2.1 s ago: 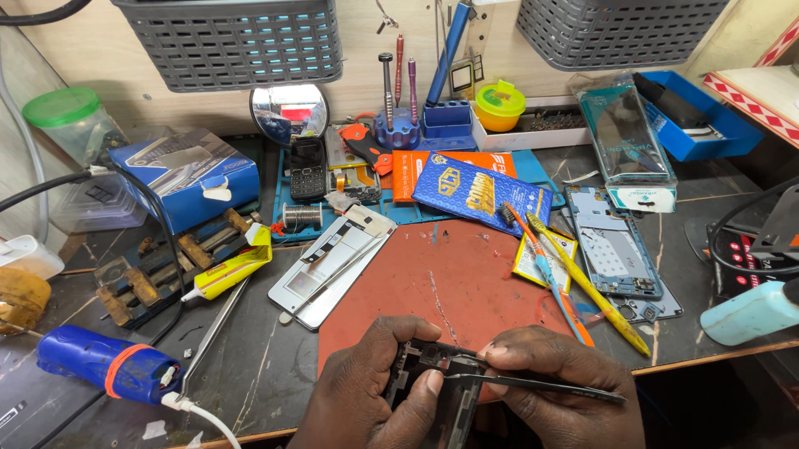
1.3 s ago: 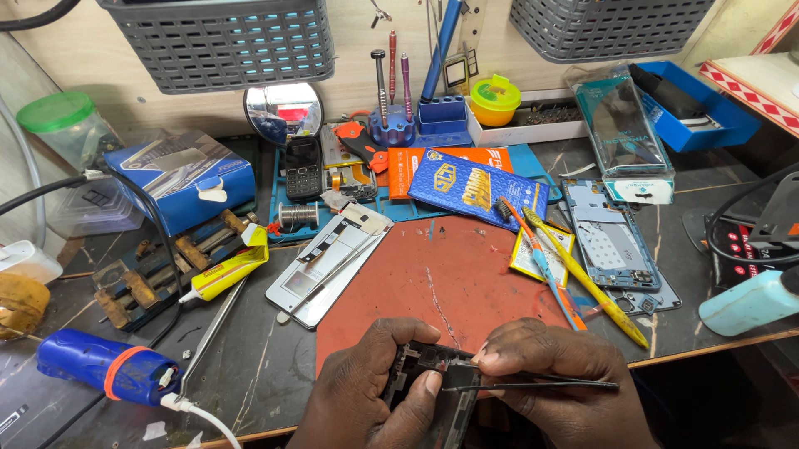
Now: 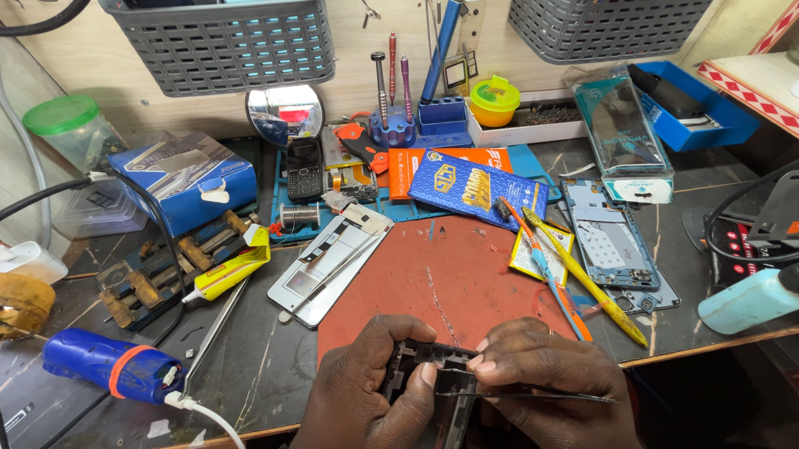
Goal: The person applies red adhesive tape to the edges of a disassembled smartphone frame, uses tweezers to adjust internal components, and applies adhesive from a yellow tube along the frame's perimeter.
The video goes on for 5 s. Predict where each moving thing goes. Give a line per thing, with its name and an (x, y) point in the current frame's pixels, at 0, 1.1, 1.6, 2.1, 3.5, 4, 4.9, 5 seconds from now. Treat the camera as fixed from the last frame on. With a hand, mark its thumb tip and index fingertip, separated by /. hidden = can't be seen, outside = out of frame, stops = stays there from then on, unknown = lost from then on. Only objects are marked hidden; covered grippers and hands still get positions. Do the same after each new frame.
black smartphone frame: (437, 402) (434, 402) (431, 402) (419, 392) (424, 392) (420, 396) stops
black tweezers: (531, 394) (531, 388) (524, 390) (531, 386) hidden (542, 378) (534, 393) (555, 370)
left hand: (427, 368)/(423, 341) (427, 370)/(424, 341) (422, 369)/(420, 337) (410, 343)/(409, 314) (400, 339)/(413, 310) (414, 361)/(406, 308) (417, 365)/(409, 311) (417, 367)/(407, 311)
right hand: (485, 401)/(483, 373) (491, 396)/(490, 364) (483, 413)/(478, 367) (489, 403)/(490, 361) (655, 328)/(657, 302) (507, 386)/(505, 354) (506, 409)/(501, 388) (515, 385)/(510, 359)

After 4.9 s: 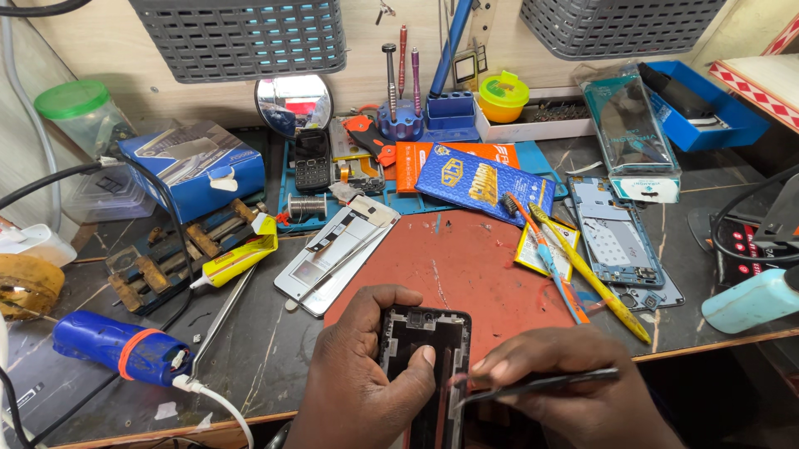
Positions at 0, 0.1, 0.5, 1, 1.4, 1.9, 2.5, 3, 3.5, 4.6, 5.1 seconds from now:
black tweezers: (539, 384) (562, 361) (542, 367) (538, 360) (536, 364) (541, 360) (535, 361) (531, 389) (545, 352) (632, 330) (642, 328)
left hand: (425, 353)/(417, 301) (424, 356)/(415, 301) (423, 357)/(414, 302) (420, 358)/(412, 301) (424, 359)/(411, 306) (422, 357)/(412, 299) (424, 356)/(413, 300) (422, 357)/(412, 300) (416, 346)/(408, 293) (416, 356)/(415, 301) (408, 353)/(409, 297)
right hand: (512, 399)/(507, 379) (521, 376)/(516, 351) (525, 377)/(518, 356) (521, 373)/(517, 356) (522, 375)/(515, 360) (528, 371)/(520, 344) (520, 375)/(517, 356) (522, 399)/(518, 383) (547, 361)/(535, 337) (561, 324)/(563, 329) (589, 313)/(582, 320)

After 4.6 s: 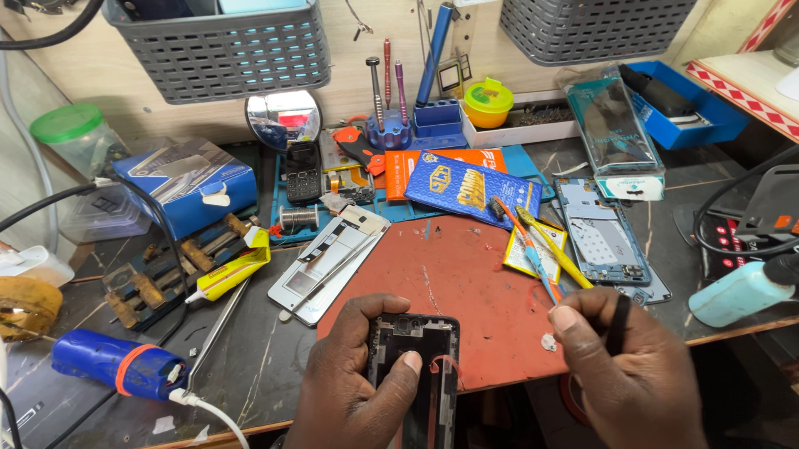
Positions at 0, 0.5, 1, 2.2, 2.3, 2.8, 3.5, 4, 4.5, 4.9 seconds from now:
black tweezers: (618, 324) (627, 322) (601, 338) (513, 396) (510, 400) (520, 390) (524, 377) (517, 383) (520, 392) (517, 399)
left hand: (406, 359)/(404, 305) (398, 356)/(398, 301) (386, 336)/(405, 309) (424, 369)/(407, 300) stops
right hand: (549, 321)/(552, 326) (575, 309)/(570, 316) (626, 306)/(572, 316) (484, 396)/(493, 386) (477, 393)/(488, 385) (488, 388)/(498, 375) (495, 388)/(500, 372) (488, 392)/(496, 376) (488, 383)/(502, 369) (488, 388)/(497, 377)

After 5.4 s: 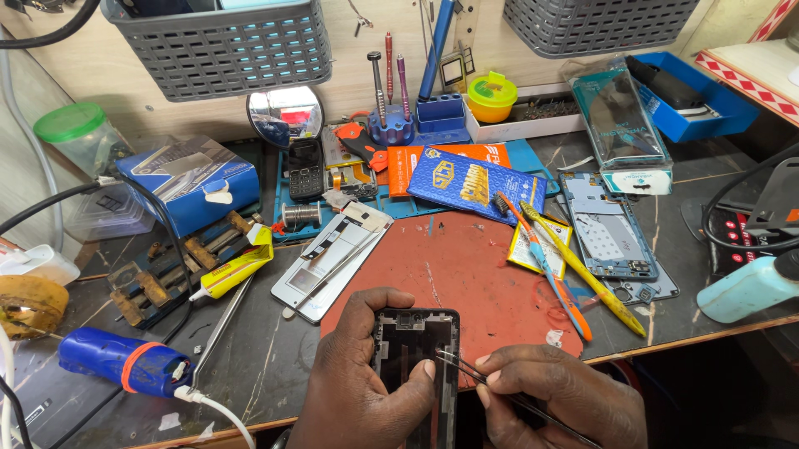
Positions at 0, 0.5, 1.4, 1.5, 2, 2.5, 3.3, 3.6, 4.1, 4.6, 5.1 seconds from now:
black smartphone frame: (416, 383) (416, 384) (411, 384) (410, 381) (416, 390) (417, 392) (423, 393) (424, 393) (426, 393) (427, 395) (418, 391)
black tweezers: (519, 400) (514, 400) (689, 303) (563, 333) (501, 384) (502, 381) (503, 388) (511, 375) (502, 373) (504, 384) (507, 356)
left hand: (425, 368)/(408, 298) (424, 367)/(408, 299) (376, 328)/(405, 300) (381, 347)/(404, 298) (396, 377)/(417, 306) (396, 375)/(417, 313) (402, 361)/(423, 312) (404, 368)/(423, 310) (407, 373)/(425, 309) (402, 360)/(425, 313) (390, 354)/(413, 305)
right hand: (486, 387)/(497, 380) (480, 389)/(495, 383) (642, 294)/(664, 268) (554, 344)/(561, 325) (469, 392)/(475, 373) (471, 395)/(472, 381) (473, 394)/(478, 383) (487, 393)/(491, 369) (480, 386)/(478, 369) (474, 390)/(479, 378) (619, 320)/(618, 290)

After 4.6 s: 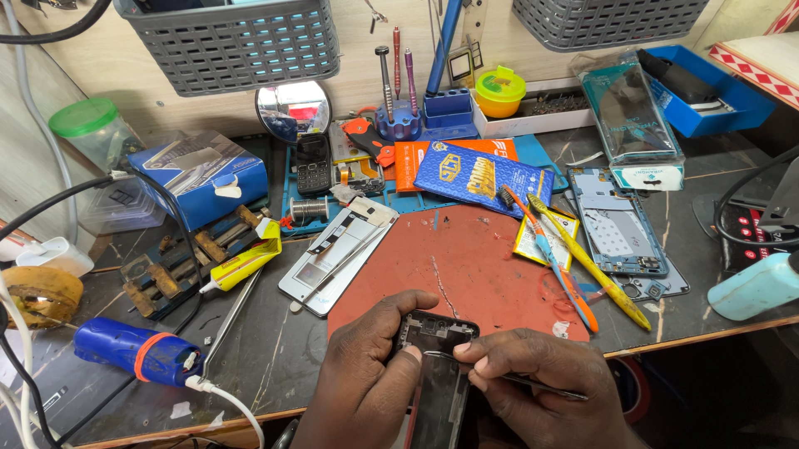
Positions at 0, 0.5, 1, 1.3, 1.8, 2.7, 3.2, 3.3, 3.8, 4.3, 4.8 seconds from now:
black smartphone frame: (432, 387) (422, 383) (429, 381) (431, 382) (426, 377) (446, 352) (467, 322) stops
black tweezers: (509, 378) (512, 351) (515, 326) (559, 332) (501, 258) (497, 273) stops
yellow glue tube: (243, 264) (243, 264) (243, 264) (243, 264) (243, 264) (243, 264) (243, 264) (243, 264) (243, 264) (243, 242) (470, 399)
left hand: (408, 351)/(431, 305) (396, 346)/(419, 298) (400, 347)/(422, 298) (403, 347)/(423, 296) (397, 330)/(416, 280) (372, 312)/(365, 261) (388, 330)/(330, 267) (393, 337)/(345, 277) (230, 278)/(215, 267) (235, 265)/(211, 251) (425, 417)/(453, 378)
right hand: (479, 383)/(484, 371) (627, 315)/(626, 285) (470, 349)/(493, 305) (481, 348)/(524, 271) (507, 277)/(508, 246) (525, 399)/(502, 318) (540, 363)/(520, 305) (537, 363)/(516, 313) (582, 355)/(584, 304) (646, 333)/(657, 286) outside/(555, 383)

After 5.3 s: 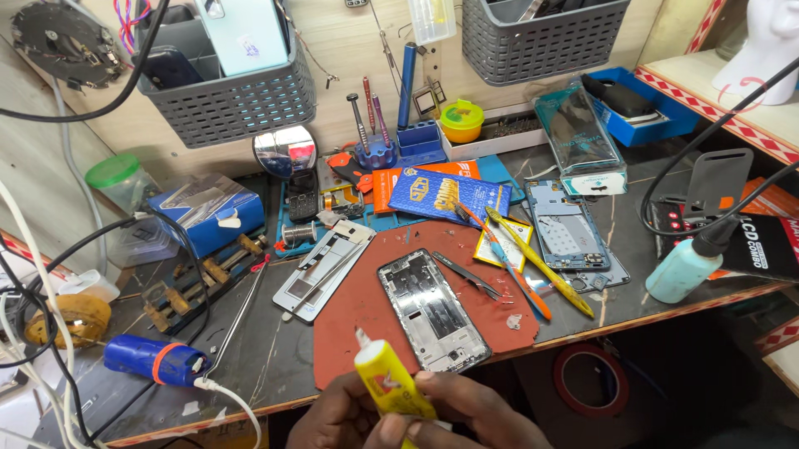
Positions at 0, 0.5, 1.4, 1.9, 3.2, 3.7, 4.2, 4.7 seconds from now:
black smartphone frame: (433, 313) (433, 313) (439, 318) (408, 312) (427, 335) (414, 333) stops
yellow glue tube: (393, 387) (411, 398) (585, 257) (554, 270) (541, 311) (479, 308) (415, 339) (415, 340)
left hand: (389, 408)/(390, 375) (401, 425)/(403, 393) (448, 310)/(413, 241) (397, 276)/(383, 259) (385, 346)/(362, 310) (364, 378)/(367, 319) (364, 380)/(374, 326) (361, 379)/(373, 326)
right hand: (428, 447)/(425, 387) (418, 405)/(431, 364) (611, 269)/(599, 252) (595, 287)/(568, 261) (562, 317)/(556, 297) (487, 328)/(492, 292) (422, 347)/(425, 318) (422, 348)/(426, 319)

